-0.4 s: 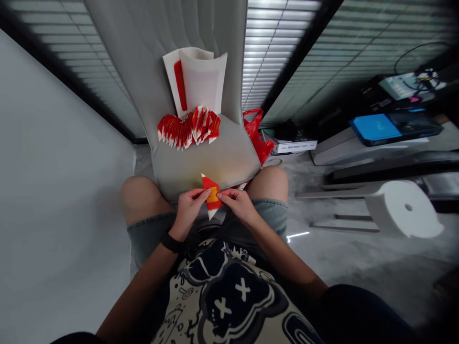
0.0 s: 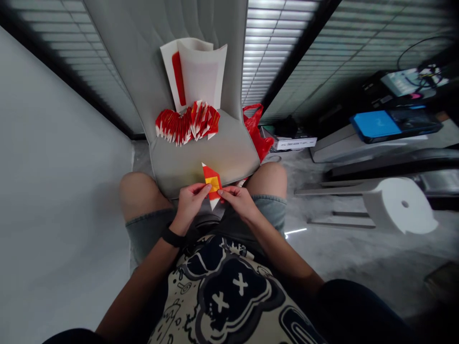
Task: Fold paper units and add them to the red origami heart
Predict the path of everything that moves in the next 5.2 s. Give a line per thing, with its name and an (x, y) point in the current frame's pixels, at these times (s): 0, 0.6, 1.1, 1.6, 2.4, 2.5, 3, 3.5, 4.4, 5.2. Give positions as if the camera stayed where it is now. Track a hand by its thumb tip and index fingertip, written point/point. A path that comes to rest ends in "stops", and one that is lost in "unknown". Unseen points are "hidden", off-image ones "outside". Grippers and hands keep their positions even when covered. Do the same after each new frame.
folded red and gold paper unit: (212, 185) (215, 173) (223, 195) (231, 135) (221, 126) (222, 129) (220, 127) hidden hidden hidden
left hand: (212, 185)/(211, 187) (214, 175)/(213, 179) (223, 193)/(222, 199) (201, 153)/(200, 154) (211, 138)/(204, 137) (212, 135)/(206, 134) (206, 132)/(201, 130) (205, 132)/(201, 131) (207, 150)/(206, 147) (184, 164)/(186, 168)
right hand: (217, 191)/(216, 194) (218, 192)/(217, 199) (228, 197)/(226, 201) (236, 137)/(235, 137) (228, 124)/(224, 124) (229, 123)/(224, 124) (228, 120)/(223, 121) unknown

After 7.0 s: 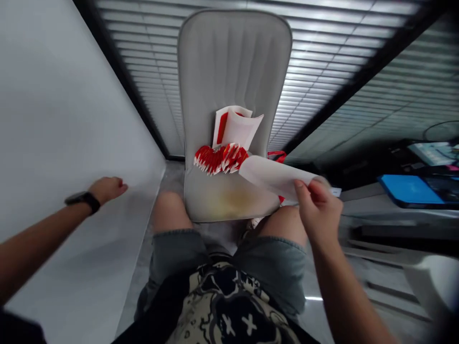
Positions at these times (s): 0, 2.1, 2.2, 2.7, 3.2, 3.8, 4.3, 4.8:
white paper sheet with red and gold square: (276, 178) (231, 196) (229, 200) (228, 199) (236, 218) (240, 206) (235, 230) (233, 211)
left hand: (127, 172)/(128, 186) (232, 226)/(233, 220) (227, 213)/(226, 207) (212, 204)/(209, 195) (219, 217)/(218, 218) (227, 217)/(236, 214) (233, 225)/(233, 233) (233, 204)/(230, 204)
right hand: (297, 182)/(293, 181) (250, 221)/(248, 210) (255, 218)/(250, 215) (243, 193)/(242, 191) (259, 227)/(254, 225) (261, 242)/(256, 230) (246, 260)/(247, 236) (252, 214)/(249, 208)

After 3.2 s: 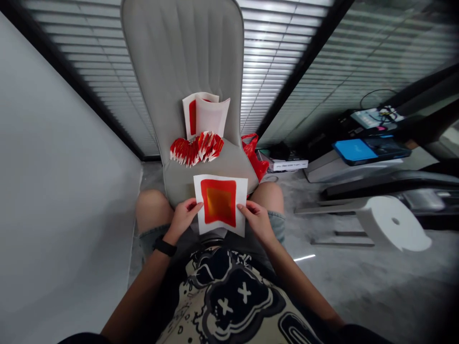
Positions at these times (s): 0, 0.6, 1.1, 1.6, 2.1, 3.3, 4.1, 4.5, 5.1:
white paper sheet with red and gold square: (220, 204) (224, 189) (224, 211) (220, 194) (208, 177) (215, 184) stops
left hand: (203, 203)/(203, 206) (207, 199)/(217, 197) (216, 207)/(217, 215) (211, 186)/(209, 187) (191, 197)/(162, 169) (197, 192)/(196, 194) (201, 187)/(201, 179) (204, 188)/(205, 183) (203, 188)/(205, 183)
right hand: (240, 205)/(236, 205) (242, 216)/(236, 207) (232, 237)/(230, 215) (231, 193)/(228, 189) (224, 179)/(221, 178) (232, 189)/(231, 192) (235, 187)/(237, 184) (219, 194)/(222, 184) (220, 195)/(222, 185)

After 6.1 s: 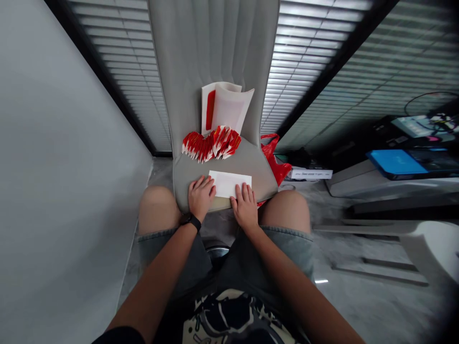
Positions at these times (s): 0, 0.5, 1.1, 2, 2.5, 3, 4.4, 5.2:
white paper sheet with red and gold square: (230, 184) (230, 184) (230, 185) (229, 186) (229, 192) (233, 194) (229, 181) (228, 178)
left hand: (214, 186)/(216, 181) (214, 187)/(216, 181) (214, 187)/(216, 180) (219, 203)/(215, 186) (226, 209)/(233, 201) (219, 201)/(219, 199) (215, 183)/(218, 184) (217, 186)/(223, 175)
right hand: (232, 197)/(237, 185) (213, 201)/(217, 186) (234, 208)/(242, 193) (239, 212)/(240, 193) (247, 219)/(252, 204) (261, 206)/(252, 199) (243, 185)/(237, 185) (239, 183)/(239, 178)

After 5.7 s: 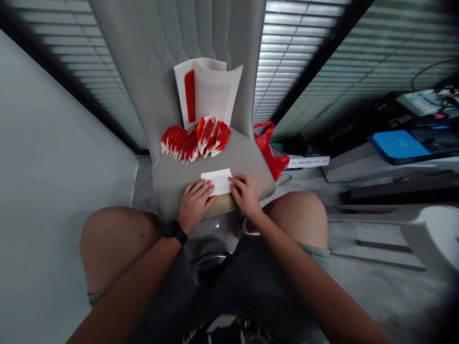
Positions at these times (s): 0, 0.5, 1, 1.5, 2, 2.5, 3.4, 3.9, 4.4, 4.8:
left hand: (214, 197)/(217, 188) (214, 197)/(217, 188) (208, 192)/(213, 184) (205, 194)/(210, 182) (206, 193)/(209, 182) (204, 194)/(206, 180) (210, 196)/(214, 187) (209, 196)/(213, 185) (208, 197)/(212, 183) (210, 196)/(206, 178)
right hand: (232, 185)/(229, 178) (226, 188)/(222, 179) (227, 186)/(224, 178) (227, 187)/(223, 177) (228, 186)/(224, 177) (227, 187)/(224, 178) (228, 186)/(225, 178) (228, 188)/(226, 178) (215, 198)/(212, 184) (225, 194)/(228, 177)

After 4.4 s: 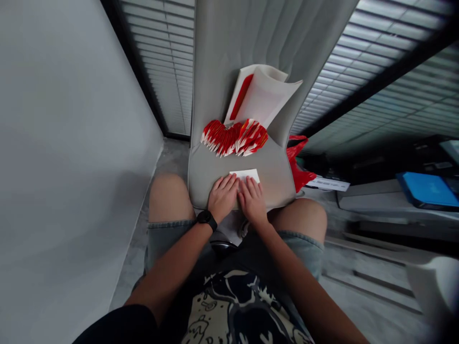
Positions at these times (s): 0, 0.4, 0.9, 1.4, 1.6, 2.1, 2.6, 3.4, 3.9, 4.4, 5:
white paper sheet with red and gold square: (245, 179) (245, 180) (245, 180) (245, 183) (251, 175) (245, 181) (244, 185) (236, 186) (246, 200) (252, 209) (242, 202)
left hand: (236, 191)/(241, 180) (238, 191)/(237, 174) (234, 190)/(233, 174) (232, 197)/(234, 182) (250, 196)/(253, 181) (241, 193)/(238, 175) (235, 192)/(232, 174) (206, 213)/(205, 202) (218, 195)/(215, 187) (249, 203)/(255, 198) (228, 203)/(226, 204)
right hand: (241, 194)/(240, 181) (250, 193)/(256, 178) (251, 192)/(257, 177) (252, 192)/(258, 178) (256, 189)/(256, 178) (258, 188)/(255, 178) (252, 176)/(251, 174) (245, 181)/(245, 181) (263, 200)/(257, 198) (273, 211)/(268, 209) (271, 222)/(268, 212)

